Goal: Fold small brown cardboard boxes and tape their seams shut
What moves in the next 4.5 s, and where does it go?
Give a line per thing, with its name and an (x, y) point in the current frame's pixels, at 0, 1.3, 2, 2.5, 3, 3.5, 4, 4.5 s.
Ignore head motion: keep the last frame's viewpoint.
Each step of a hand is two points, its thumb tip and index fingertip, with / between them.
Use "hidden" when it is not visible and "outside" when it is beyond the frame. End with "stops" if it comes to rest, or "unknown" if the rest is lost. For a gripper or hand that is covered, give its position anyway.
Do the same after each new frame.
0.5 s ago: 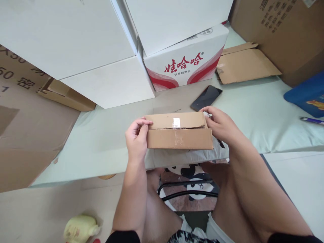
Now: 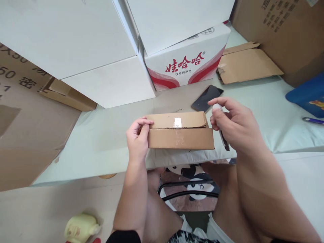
white utility knife: (222, 130) (221, 131) (218, 133) (212, 115) (205, 111) hidden hidden hidden
left hand: (148, 124)/(151, 124) (147, 124)/(149, 122) (151, 120)/(146, 114) (154, 121)/(149, 115) (152, 121)/(148, 115) stops
right hand: (209, 108)/(206, 107) (204, 116)/(204, 107) (200, 114)/(197, 114) (208, 105)/(203, 107) (205, 106)/(200, 106) (196, 116)/(192, 114) stops

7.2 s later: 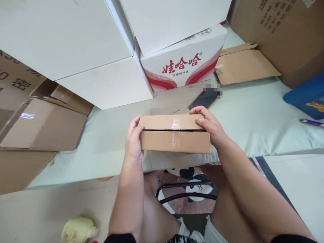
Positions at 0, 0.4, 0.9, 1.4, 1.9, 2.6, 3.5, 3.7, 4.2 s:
right hand: (193, 119)/(191, 115) (193, 120)/(191, 116) (194, 120)/(191, 116) (193, 120)/(191, 116) (193, 119)/(191, 115) (194, 120)/(191, 115) (193, 120)/(191, 116) (199, 112)/(195, 114) (191, 132)/(189, 118)

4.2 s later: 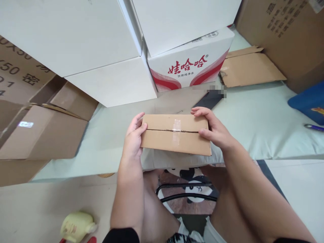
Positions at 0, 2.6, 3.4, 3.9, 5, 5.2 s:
small brown cardboard box: (176, 133) (180, 138) (175, 132) stops
left hand: (149, 122)/(145, 114) (149, 126)/(150, 133) (165, 137)/(166, 130) (172, 144)/(173, 136) (180, 148)/(185, 131) (180, 148)/(185, 131)
right hand: (196, 131)/(193, 118) (206, 114)/(202, 104) (190, 126)/(181, 130) (189, 130)/(183, 136) (203, 128)/(204, 128) (211, 115)/(212, 115)

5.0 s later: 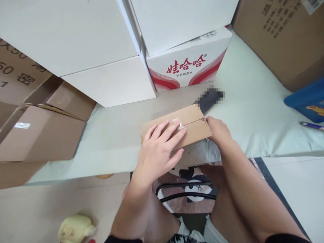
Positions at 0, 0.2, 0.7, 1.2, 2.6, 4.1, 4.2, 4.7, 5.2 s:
white utility knife: hidden (217, 108) (230, 112) (213, 127) (210, 123) (214, 122) stops
right hand: (203, 127)/(203, 127) (210, 114)/(211, 114) (215, 110)/(207, 111) (195, 127)/(194, 126) (193, 123)/(193, 128) (196, 120)/(200, 126) stops

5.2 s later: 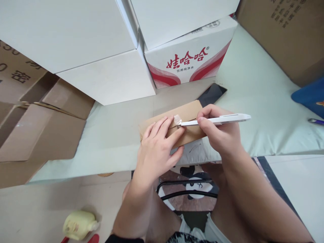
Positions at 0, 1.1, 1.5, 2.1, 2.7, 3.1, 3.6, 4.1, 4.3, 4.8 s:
white utility knife: (217, 120) (216, 120) (216, 121) (216, 121) (242, 103) (223, 106) hidden hidden hidden hidden
right hand: (196, 120)/(200, 125) (196, 119)/(199, 125) (196, 120)/(198, 126) (195, 119)/(199, 126) (240, 90)/(230, 96) (211, 106)/(214, 103) (202, 121)/(197, 117) (200, 126)/(193, 122) (202, 130)/(192, 125) (196, 123)/(191, 126)

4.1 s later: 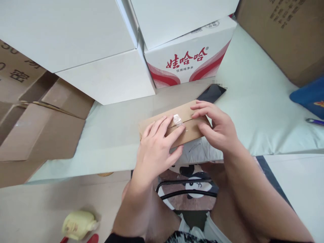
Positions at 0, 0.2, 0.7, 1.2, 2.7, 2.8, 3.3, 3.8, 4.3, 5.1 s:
right hand: (199, 126)/(193, 121) (201, 130)/(192, 124) (195, 123)/(190, 125) (195, 124)/(189, 126) (193, 124)/(188, 127) (193, 124)/(188, 127) (193, 123)/(188, 127) (194, 123)/(188, 127) (194, 122)/(188, 127) (193, 123)/(180, 123)

